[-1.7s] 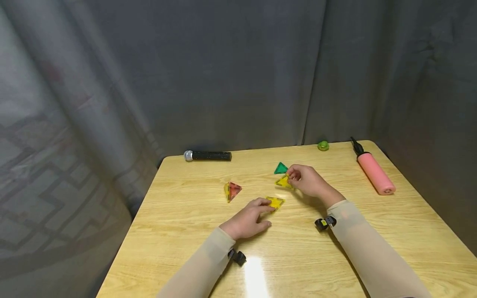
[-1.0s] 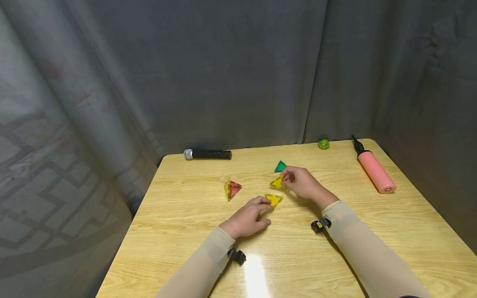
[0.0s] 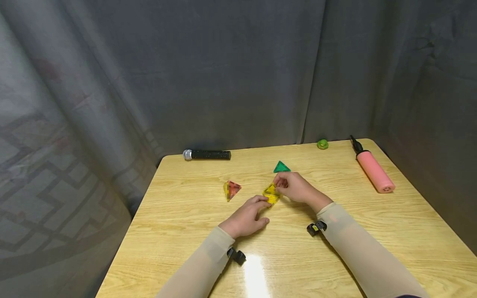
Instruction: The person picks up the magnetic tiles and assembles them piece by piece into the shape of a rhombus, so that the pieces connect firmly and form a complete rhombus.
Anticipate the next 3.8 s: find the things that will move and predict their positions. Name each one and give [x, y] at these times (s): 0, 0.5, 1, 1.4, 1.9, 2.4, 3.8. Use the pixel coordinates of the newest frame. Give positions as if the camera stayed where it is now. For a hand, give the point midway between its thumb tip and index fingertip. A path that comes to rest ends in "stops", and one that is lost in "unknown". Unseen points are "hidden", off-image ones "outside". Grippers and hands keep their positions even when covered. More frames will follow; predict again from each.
right hand: [278, 189] [276, 194] [277, 192] [288, 181] [290, 171] [287, 163] [285, 168]

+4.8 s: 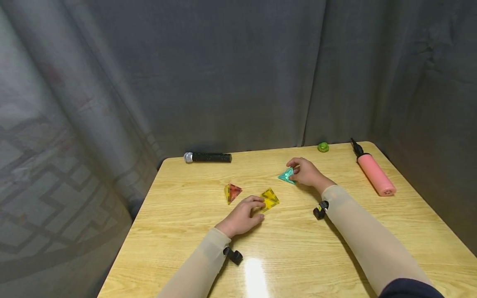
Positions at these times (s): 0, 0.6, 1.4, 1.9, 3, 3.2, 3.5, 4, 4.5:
green triangular magnetic tile: [288, 175] [289, 177] [290, 178] [287, 175] [277, 191] [275, 194] [274, 196] [272, 202] [272, 203]
right hand: [292, 173] [295, 172] [297, 177] [295, 175] [285, 189] [283, 192] [281, 194] [279, 199] [278, 201]

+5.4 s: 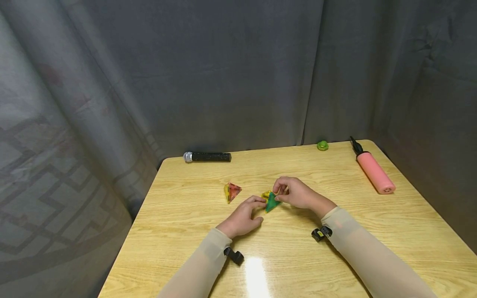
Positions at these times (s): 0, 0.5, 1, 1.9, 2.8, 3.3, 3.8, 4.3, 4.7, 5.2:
yellow triangular magnetic tile: [268, 195] [268, 195] [269, 195] [284, 195] [287, 193] [287, 193] [287, 194] [284, 197] [281, 200] [279, 202]
yellow triangular magnetic tile: [267, 201] [268, 202] [268, 202] [281, 202] [285, 200] [285, 201] [284, 201] [282, 205] [279, 208] [277, 209]
green triangular magnetic tile: [272, 202] [273, 202] [274, 202] [288, 201] [292, 199] [292, 199] [291, 201] [288, 205] [286, 208] [284, 208]
red and yellow magnetic tile pyramid: [232, 192] [232, 192] [232, 192] [232, 192] [232, 191] [233, 192] [236, 197] [241, 202] [246, 205] [252, 209]
right hand: [278, 198] [276, 199] [276, 203] [291, 203] [297, 199] [297, 199] [296, 201] [294, 205] [291, 208] [290, 209]

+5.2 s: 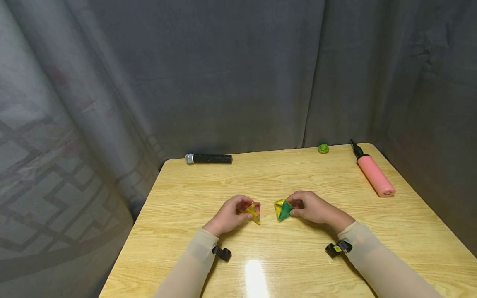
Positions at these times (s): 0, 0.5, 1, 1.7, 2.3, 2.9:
red and yellow magnetic tile pyramid: [253, 211] [259, 214] [265, 215] stops
left hand: [256, 212] [261, 215] [264, 216] stops

